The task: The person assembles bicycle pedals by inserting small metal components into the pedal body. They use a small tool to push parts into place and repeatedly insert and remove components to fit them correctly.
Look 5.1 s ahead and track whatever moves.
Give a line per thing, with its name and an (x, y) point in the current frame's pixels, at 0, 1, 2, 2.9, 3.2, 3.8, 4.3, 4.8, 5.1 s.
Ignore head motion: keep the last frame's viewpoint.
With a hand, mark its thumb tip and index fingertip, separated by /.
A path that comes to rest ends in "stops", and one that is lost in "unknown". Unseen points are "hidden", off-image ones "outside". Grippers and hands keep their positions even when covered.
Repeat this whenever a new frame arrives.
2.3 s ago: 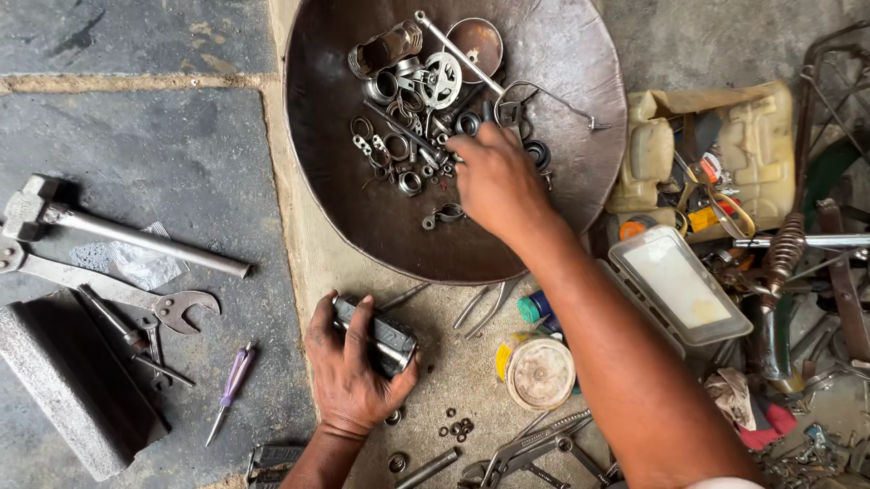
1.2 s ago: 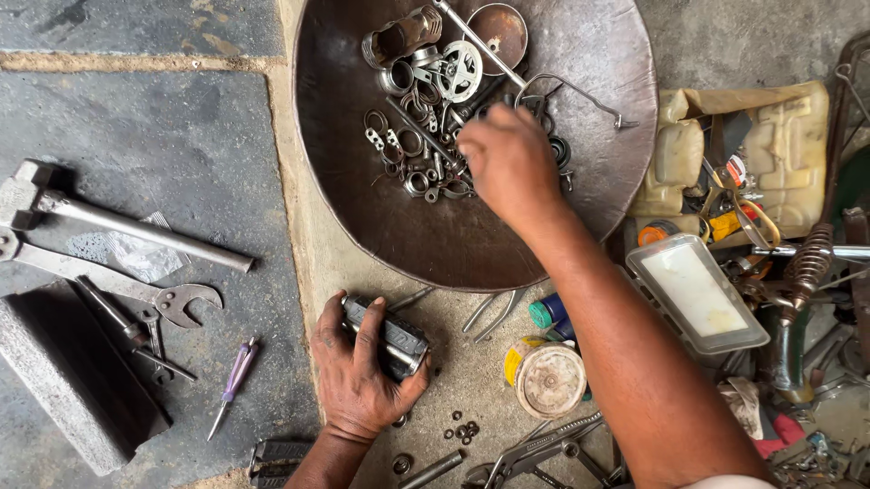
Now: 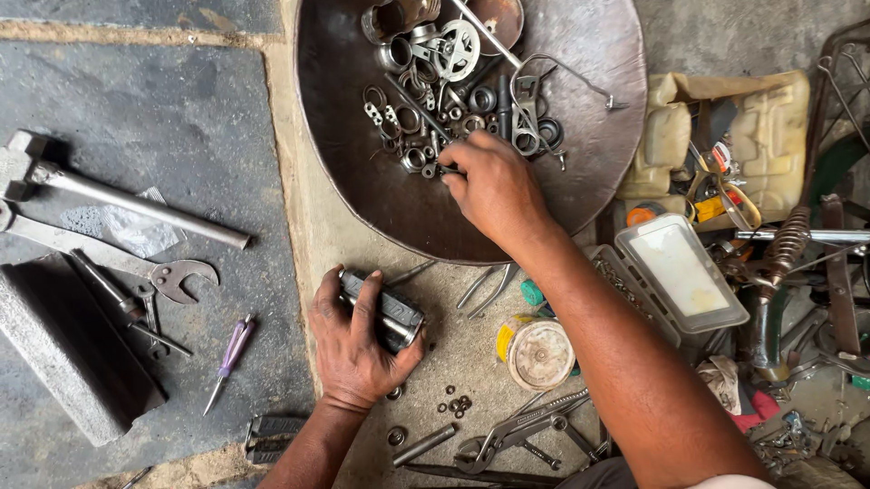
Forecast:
black bicycle pedal: (381, 311) (381, 324) outside outside outside outside outside outside outside
small metal nut: (443, 170) (505, 336) outside outside outside hidden hidden hidden outside
left hand: (419, 331)/(375, 274) (425, 342)/(375, 285) outside outside outside outside outside outside outside
right hand: (445, 180)/(448, 160) (515, 349)/(513, 324) outside outside outside outside outside outside outside

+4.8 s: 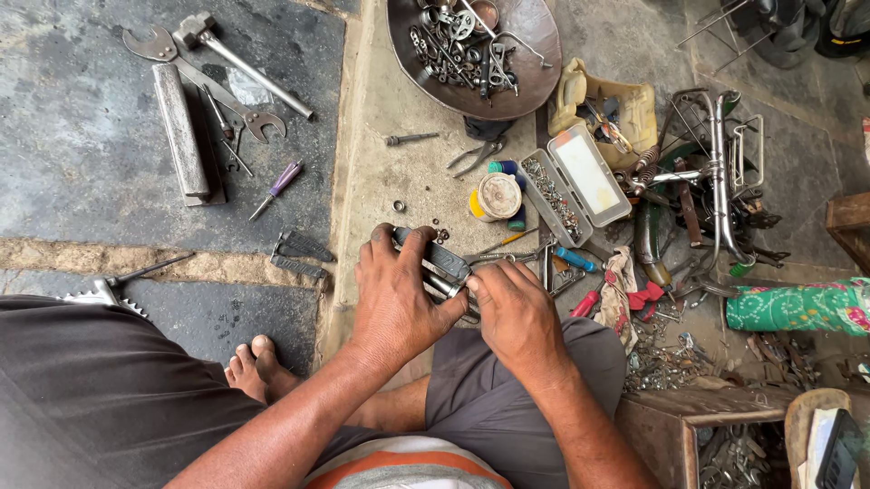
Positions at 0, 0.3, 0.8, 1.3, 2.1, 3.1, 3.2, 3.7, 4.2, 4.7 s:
black bicycle pedal: (432, 265) (434, 263) (432, 262) (422, 280) (399, 300) (412, 335) (411, 340) (405, 345) (411, 329) (411, 294)
small double-ended spanner: hidden hidden hidden hidden (542, 250) (485, 266) (463, 275) (440, 272) (461, 287) (448, 281)
left hand: (460, 299)/(427, 231) (462, 291)/(428, 228) (462, 288)/(425, 227) (449, 307)/(416, 245) (406, 267)/(413, 261) (445, 340)/(451, 298) (443, 343)/(443, 294) (443, 346)/(429, 288) (447, 335)/(449, 291) (441, 293)/(434, 259)
right hand: (473, 279)/(478, 276) (479, 278)/(487, 269) (473, 276)/(482, 276) (458, 273)/(465, 281) (539, 243)/(539, 243) (487, 274)/(491, 228) (464, 281)/(464, 230) (440, 274)/(422, 229) (483, 296)/(474, 281) (456, 277)/(453, 256)

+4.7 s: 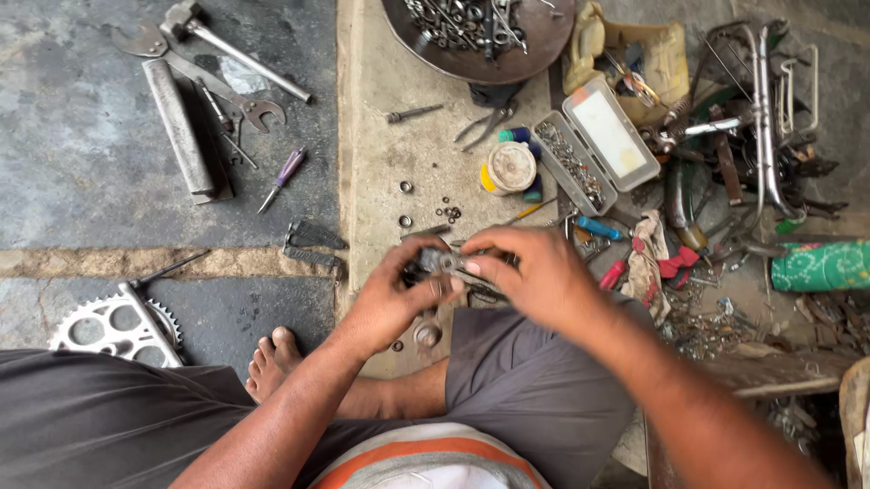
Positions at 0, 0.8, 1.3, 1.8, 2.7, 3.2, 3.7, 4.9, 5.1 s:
black bicycle pedal: (430, 287) (419, 254) (415, 254) (413, 254) (416, 250) (424, 272) (433, 283) (417, 250) (427, 260)
small double-ended spanner: (465, 272) (508, 245) (457, 269) (454, 298) (452, 300) (483, 281) (474, 246) (498, 292) (475, 289)
left hand: (458, 285)/(450, 249) (459, 286)/(426, 224) (445, 280)/(414, 222) (446, 293)/(417, 225) (456, 287)/(431, 223) (458, 296)/(434, 236) (457, 321)/(441, 255) (450, 274)/(419, 215) (462, 276)/(424, 224)
right hand: (473, 267)/(468, 246) (498, 233)/(493, 228) (473, 295)/(469, 266) (450, 305)/(450, 291) (460, 313)/(449, 342) (508, 281)/(493, 272) (492, 287)/(490, 279) (490, 303)/(478, 295) (461, 303)/(469, 270)

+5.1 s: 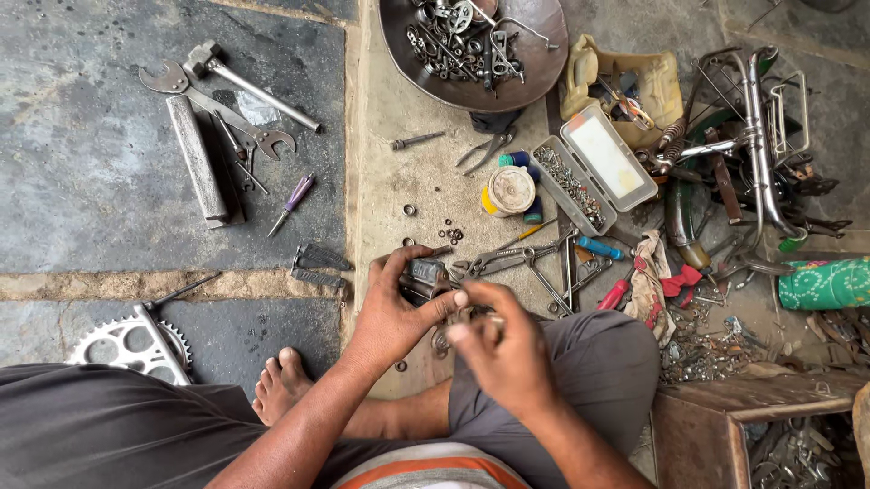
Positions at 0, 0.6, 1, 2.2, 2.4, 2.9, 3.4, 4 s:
black bicycle pedal: (428, 287) (457, 318) (459, 339) (467, 295) (449, 287) (416, 294) (421, 319) (421, 308)
small double-ended spanner: (476, 315) (513, 305) (507, 312) (533, 294) (540, 297) (507, 294) hidden hidden
yellow grease tub with white lid: (510, 192) (510, 192) (510, 192) (510, 192) (510, 192) (510, 192) (504, 185) (484, 194)
left hand: (462, 302)/(425, 251) (450, 313)/(444, 303) (466, 356)/(463, 327) (463, 322)/(458, 296) (454, 319)/(447, 293) (416, 295)/(417, 282) (414, 326)/(409, 305) (474, 236)/(463, 179)
right hand: (462, 330)/(470, 296) (493, 319)/(480, 289) (486, 327)/(468, 297) (494, 305)/(500, 256) (504, 283)/(515, 252) (517, 297)/(505, 289) (487, 211)/(502, 152) (472, 215)/(489, 164)

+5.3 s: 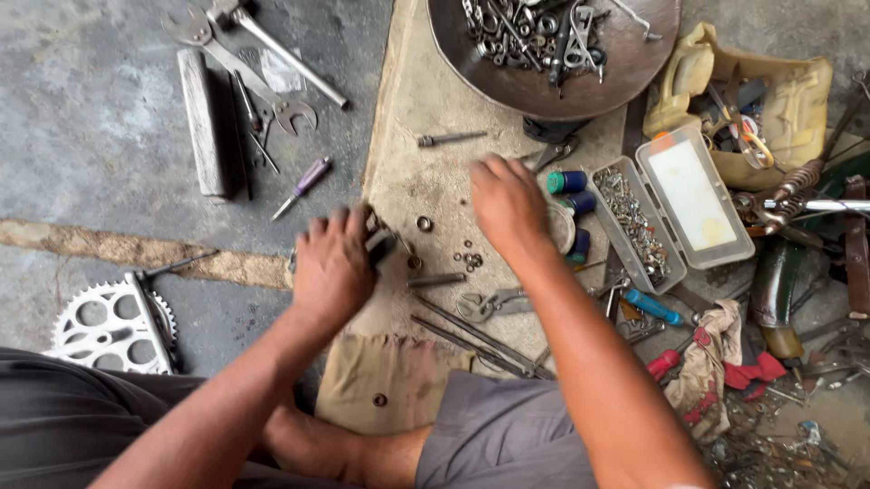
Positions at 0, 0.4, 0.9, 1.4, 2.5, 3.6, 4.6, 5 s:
black bicycle pedal: (372, 243) (384, 180) (426, 144) (437, 142) (433, 145) (432, 156) stops
steel pedal spindle: (451, 139) (480, 146) (554, 171) stops
left hand: (380, 261)/(365, 207) (380, 214)/(392, 154) (424, 181)/(411, 126) (434, 170)/(414, 119) (426, 163)/(396, 115) (439, 167)/(398, 118) stops
right hand: (476, 179)/(470, 158) (488, 143)/(483, 136) (468, 200)/(464, 202) (511, 115)/(512, 114) (563, 77)/(567, 69) (510, 75)/(512, 57) (539, 60)/(531, 53) (557, 50)/(549, 29)

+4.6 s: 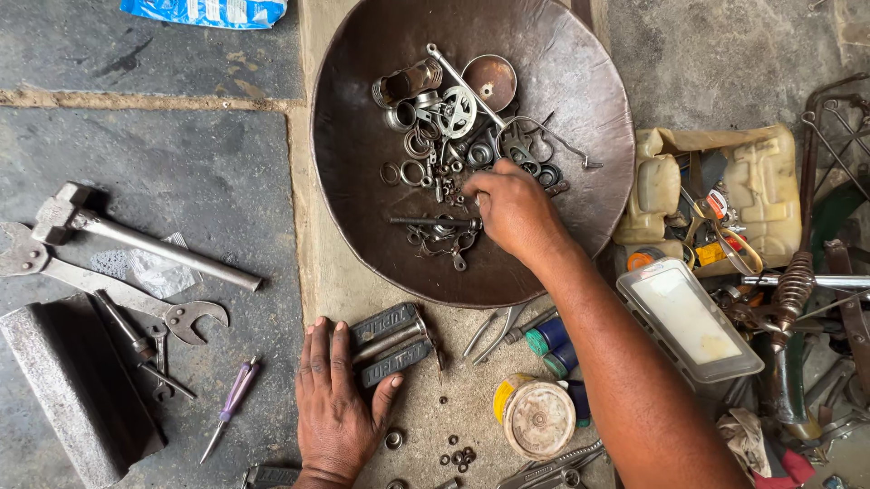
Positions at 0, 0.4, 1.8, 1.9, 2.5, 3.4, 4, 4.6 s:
right hand: (484, 199)/(473, 192) (502, 189)/(487, 166) (485, 167)/(488, 136) (481, 167)/(493, 141) (457, 167)/(450, 140) (475, 144)/(461, 136) (457, 139)/(457, 131) (478, 179)/(485, 173)

